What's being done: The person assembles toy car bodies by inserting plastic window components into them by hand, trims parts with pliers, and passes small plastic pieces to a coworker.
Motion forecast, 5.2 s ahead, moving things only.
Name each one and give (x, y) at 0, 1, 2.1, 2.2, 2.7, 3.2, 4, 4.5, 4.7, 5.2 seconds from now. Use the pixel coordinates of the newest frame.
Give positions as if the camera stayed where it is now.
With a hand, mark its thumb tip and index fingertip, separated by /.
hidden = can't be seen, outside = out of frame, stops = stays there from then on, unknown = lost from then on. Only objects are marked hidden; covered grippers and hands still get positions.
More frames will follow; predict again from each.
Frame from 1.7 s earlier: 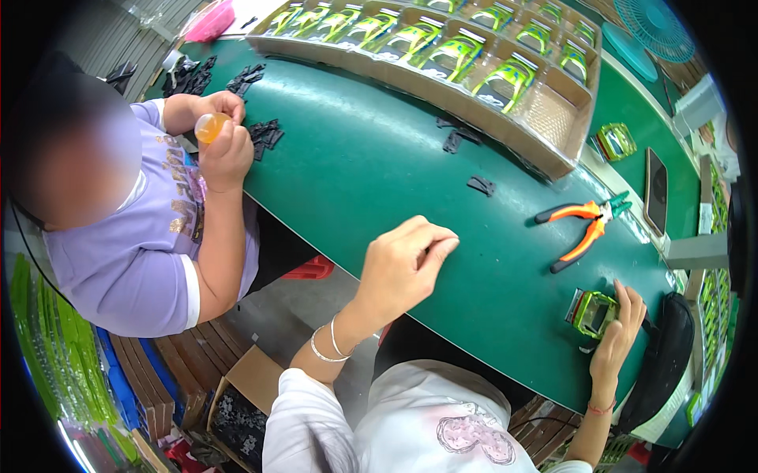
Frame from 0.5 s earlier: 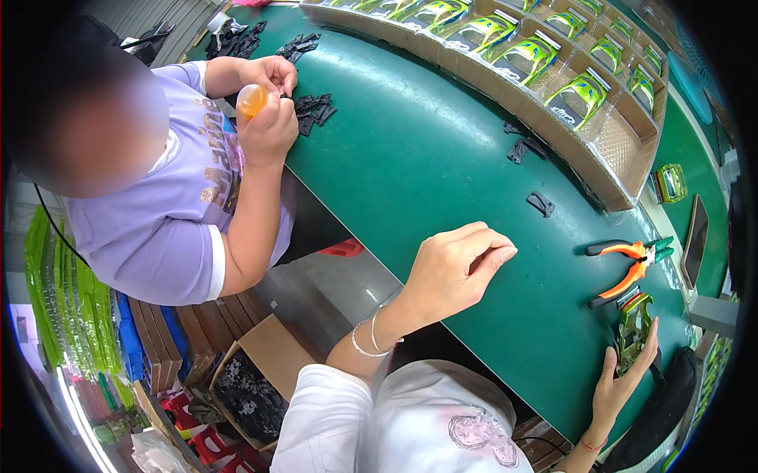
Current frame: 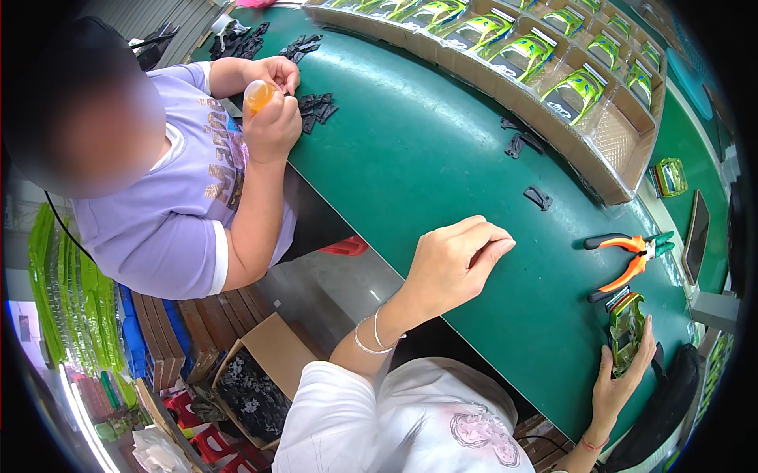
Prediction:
bunch of small black plastic pieces: (316, 110) (316, 110) (316, 110) (316, 110) (469, 257) (406, 360) hidden hidden hidden hidden
left hand: (506, 243)/(505, 243) (403, 181)/(381, 150) (426, 207)/(439, 194) (432, 233)/(442, 218) (504, 250)/(508, 239) (453, 369)/(451, 365) (557, 438)/(559, 431) (522, 365)/(499, 374) (506, 345)/(486, 353) (443, 326)/(421, 318)
right hand: (611, 351)/(649, 322) (603, 354)/(653, 322) (456, 389)/(441, 375) (453, 381)/(440, 366) (452, 310)/(416, 303) (460, 321)/(426, 313) unknown

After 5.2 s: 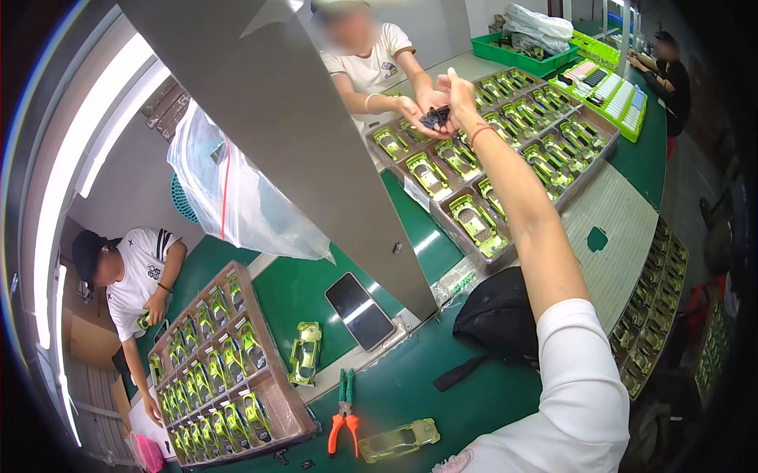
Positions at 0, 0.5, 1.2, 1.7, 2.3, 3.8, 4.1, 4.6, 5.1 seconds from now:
left hand: outside (450, 472)/outside (467, 468)/(455, 463) (454, 472)/(446, 466) (467, 464)/(450, 466) (389, 459)/(368, 447) (407, 463)/(364, 441) (399, 461)/(373, 444) (404, 468)/(367, 445)
right hand: (449, 69)/(437, 77) (587, 20)/(565, 51) outside outside unknown

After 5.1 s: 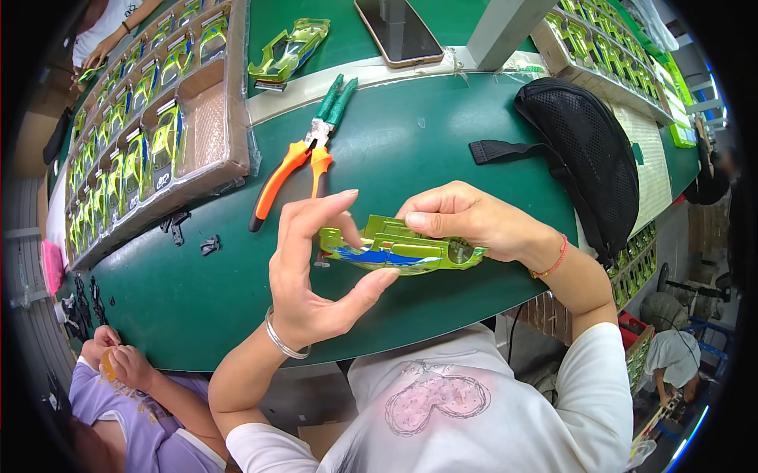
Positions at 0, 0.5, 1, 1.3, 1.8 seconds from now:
green toy car body shell: (400, 248) (396, 252) (405, 221) (467, 166) (428, 202)
left hand: (389, 276)/(350, 196) (385, 274)/(354, 222) (336, 261)/(309, 175) (401, 269)/(417, 254) (320, 273)/(322, 267)
right hand: (405, 214)/(397, 243) (402, 230)/(391, 248) (431, 225)/(389, 236) (462, 164)/(429, 171) (434, 189)/(419, 190)

